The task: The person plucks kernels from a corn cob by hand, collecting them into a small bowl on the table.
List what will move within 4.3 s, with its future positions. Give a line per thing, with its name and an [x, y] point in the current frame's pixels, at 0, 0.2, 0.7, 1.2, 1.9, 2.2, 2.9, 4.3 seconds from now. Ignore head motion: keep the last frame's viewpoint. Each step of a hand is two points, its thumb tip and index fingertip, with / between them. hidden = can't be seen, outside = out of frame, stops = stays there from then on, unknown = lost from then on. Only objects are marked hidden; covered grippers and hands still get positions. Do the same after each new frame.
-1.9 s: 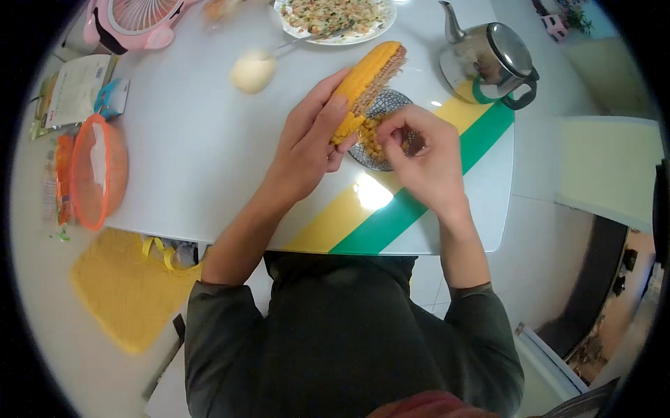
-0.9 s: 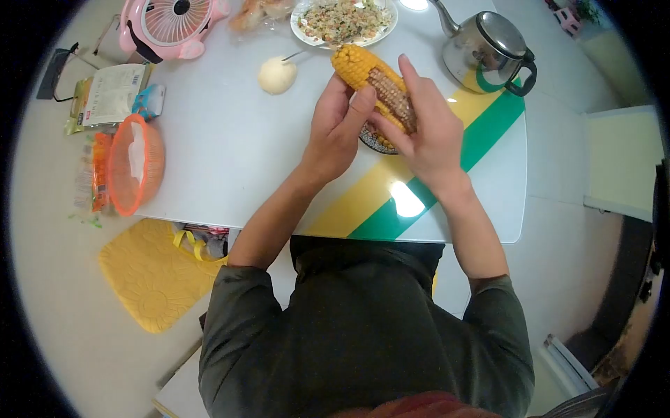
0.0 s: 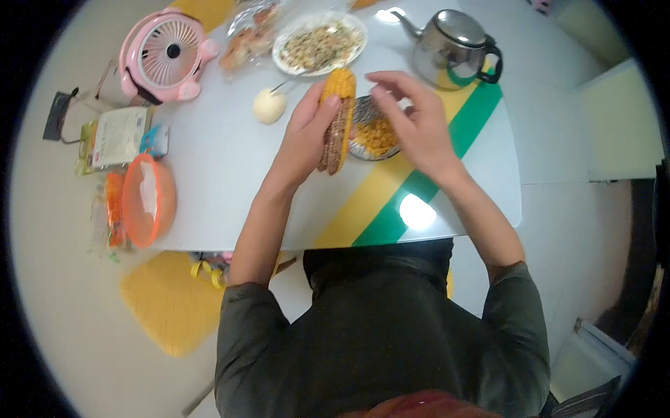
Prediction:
partly shelled yellow corn cob: [337, 119] [343, 105] [344, 119] [343, 124] [349, 122] [354, 116] [345, 126] [347, 119]
left hand: [332, 91]/[347, 90] [339, 82]/[354, 70] [348, 116]/[351, 93] [345, 121]/[350, 96] [350, 126]/[353, 95] [348, 122]/[354, 96] [339, 106]/[360, 98] [340, 105]/[353, 94]
right hand: [372, 95]/[371, 77] [352, 88]/[355, 70] [359, 111]/[356, 91] [351, 121]/[353, 94] [359, 133]/[360, 105] [356, 129]/[362, 103] [355, 114]/[356, 95] [359, 117]/[356, 92]

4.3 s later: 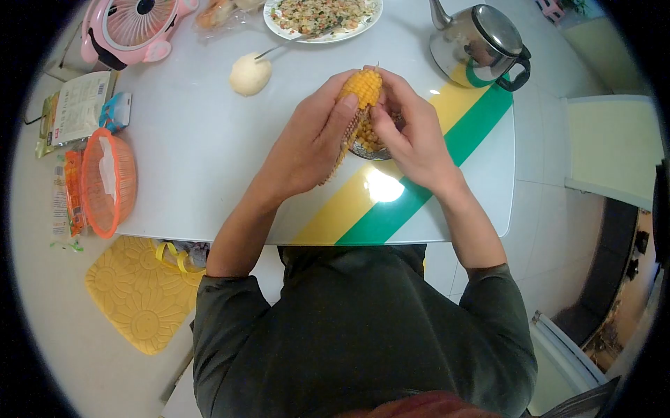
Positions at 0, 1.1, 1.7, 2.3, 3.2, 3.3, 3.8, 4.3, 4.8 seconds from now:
partly shelled yellow corn cob: [355, 110] [363, 99] stops

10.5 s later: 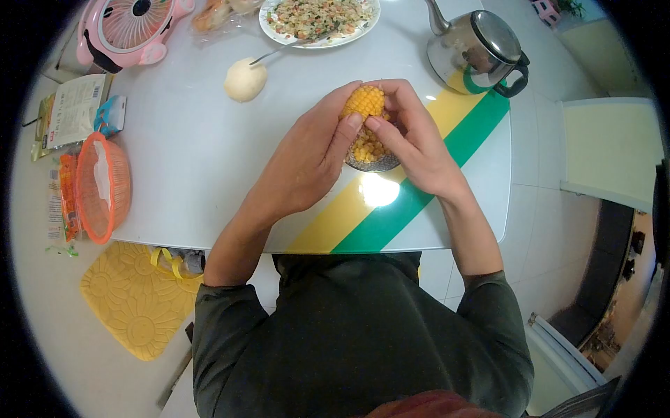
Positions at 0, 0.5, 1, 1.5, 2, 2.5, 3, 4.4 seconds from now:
left hand: [355, 115]/[359, 90] [351, 111]/[360, 87] [352, 112]/[363, 87] [359, 121]/[359, 90] [357, 119]/[357, 89] [362, 122]/[362, 91] stops
right hand: [369, 118]/[366, 93] [376, 121]/[369, 88] [374, 110]/[368, 91] [382, 117]/[373, 90] [377, 107]/[370, 92] [377, 118]/[376, 91] [374, 119]/[375, 88] [364, 121]/[377, 95]

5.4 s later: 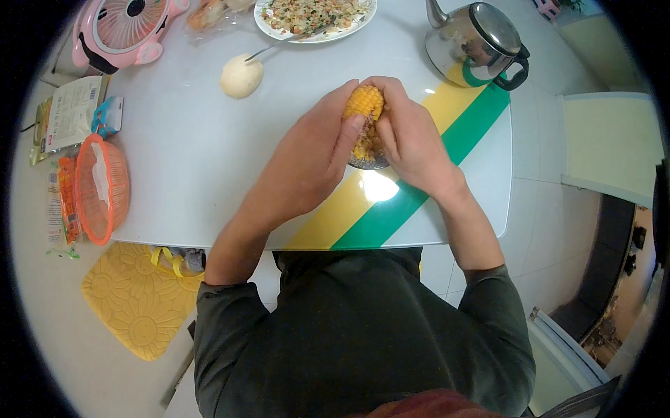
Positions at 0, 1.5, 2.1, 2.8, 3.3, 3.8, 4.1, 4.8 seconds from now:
partly shelled yellow corn cob: [361, 109] [358, 106] [360, 108] [355, 106] [357, 108] [359, 112] [350, 109] [348, 113]
left hand: [357, 118]/[355, 86] [354, 117]/[350, 84] [357, 119]/[352, 86] [343, 113]/[350, 86] [349, 120]/[352, 92] [352, 122]/[354, 92] [344, 116]/[347, 90] [339, 115]/[345, 87]
right hand: [376, 112]/[371, 83] [377, 115]/[368, 82] [371, 112]/[368, 86] [370, 112]/[361, 88] [365, 114]/[367, 89] [371, 113]/[370, 87] [377, 112]/[362, 85] [369, 107]/[358, 91]

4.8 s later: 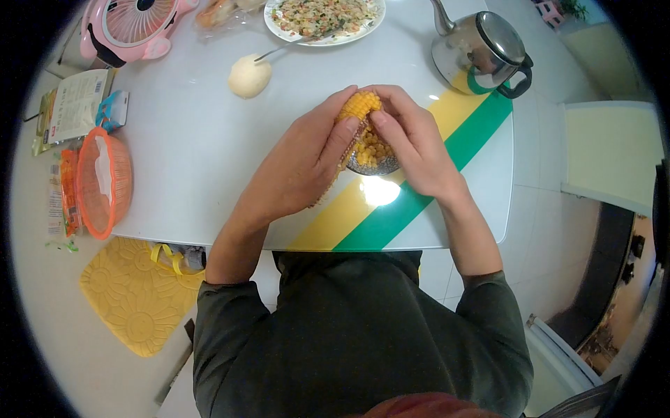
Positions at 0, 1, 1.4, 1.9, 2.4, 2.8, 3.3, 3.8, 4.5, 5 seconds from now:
left hand: [347, 119]/[353, 91] [350, 122]/[359, 94] [352, 123]/[359, 94] [362, 130]/[368, 94] [352, 127]/[357, 94] [357, 127]/[361, 87] [350, 125]/[360, 91] [351, 132]/[360, 97] [357, 137]/[365, 98] [348, 127]/[357, 96]
right hand: [377, 112]/[366, 96] [389, 125]/[370, 96] [378, 113]/[372, 97] [370, 122]/[378, 103] [388, 109]/[370, 98] [387, 103]/[369, 101] [383, 106]/[365, 107] [374, 121]/[368, 106] [384, 123]/[371, 106] [376, 120]/[365, 107]

